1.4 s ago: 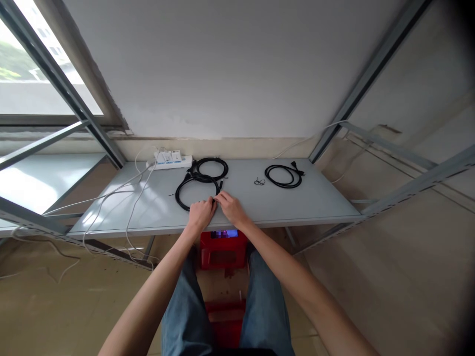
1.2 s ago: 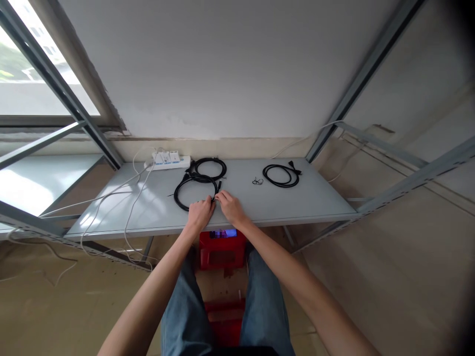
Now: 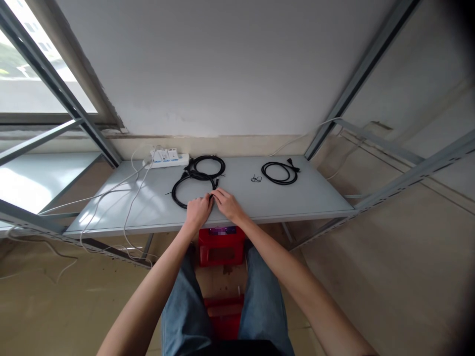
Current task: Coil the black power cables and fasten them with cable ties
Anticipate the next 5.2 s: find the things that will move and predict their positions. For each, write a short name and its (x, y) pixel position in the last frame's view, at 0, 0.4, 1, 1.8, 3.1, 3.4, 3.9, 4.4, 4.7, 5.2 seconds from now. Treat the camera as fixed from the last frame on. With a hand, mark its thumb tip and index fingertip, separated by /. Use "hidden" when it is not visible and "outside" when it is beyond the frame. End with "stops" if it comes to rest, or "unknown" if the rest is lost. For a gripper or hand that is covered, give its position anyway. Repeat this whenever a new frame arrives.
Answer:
right hand: (215, 197)/(208, 197) (215, 196)/(207, 192) (214, 196)/(207, 192) (214, 196)/(211, 199) (215, 194)/(217, 200) stops

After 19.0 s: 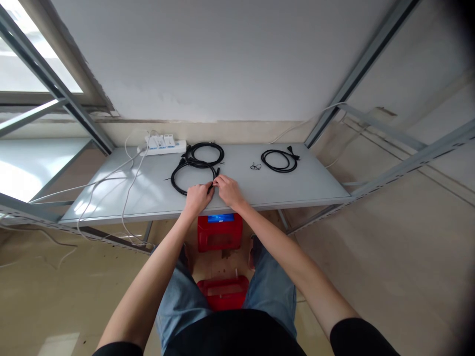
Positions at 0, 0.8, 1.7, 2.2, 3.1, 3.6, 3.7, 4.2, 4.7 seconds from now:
coiled black power cable: (192, 179) (193, 179) (193, 179) (191, 180) (190, 180) (190, 180) (190, 180) (193, 179) (182, 183)
left hand: (213, 188)/(211, 185) (213, 189)/(210, 187) (214, 187)/(211, 187) (211, 186)/(204, 193) (211, 188)/(204, 193) (210, 188)/(204, 193) (211, 188)/(205, 192) (212, 188)/(209, 188) (196, 195)/(193, 195)
right hand: (215, 182)/(212, 185) (212, 188)/(215, 187) (218, 178)/(217, 187) (230, 177)/(225, 183) (225, 181)/(222, 186) stops

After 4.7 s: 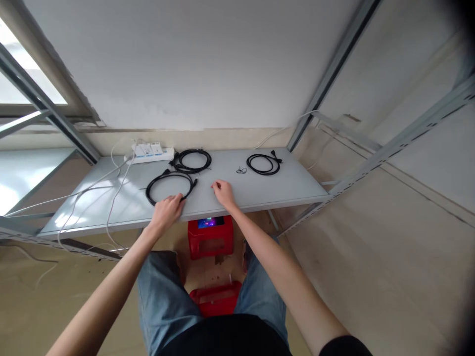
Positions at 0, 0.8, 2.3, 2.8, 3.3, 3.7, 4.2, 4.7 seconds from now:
coiled black power cable: (170, 189) (152, 183) stops
loosely coiled black power cable: (263, 164) (263, 164) (271, 163) (271, 162) (270, 162) (270, 162) (267, 130) (201, 151)
left hand: (184, 200)/(181, 201) (171, 202)/(180, 190) (198, 194)/(199, 195) stops
right hand: (214, 184)/(211, 189) (224, 184)/(220, 181) (260, 169)/(260, 170) (261, 169)/(261, 168) (261, 168)/(261, 170) (262, 170)/(261, 171) (259, 143)/(256, 144) (200, 170)/(199, 172)

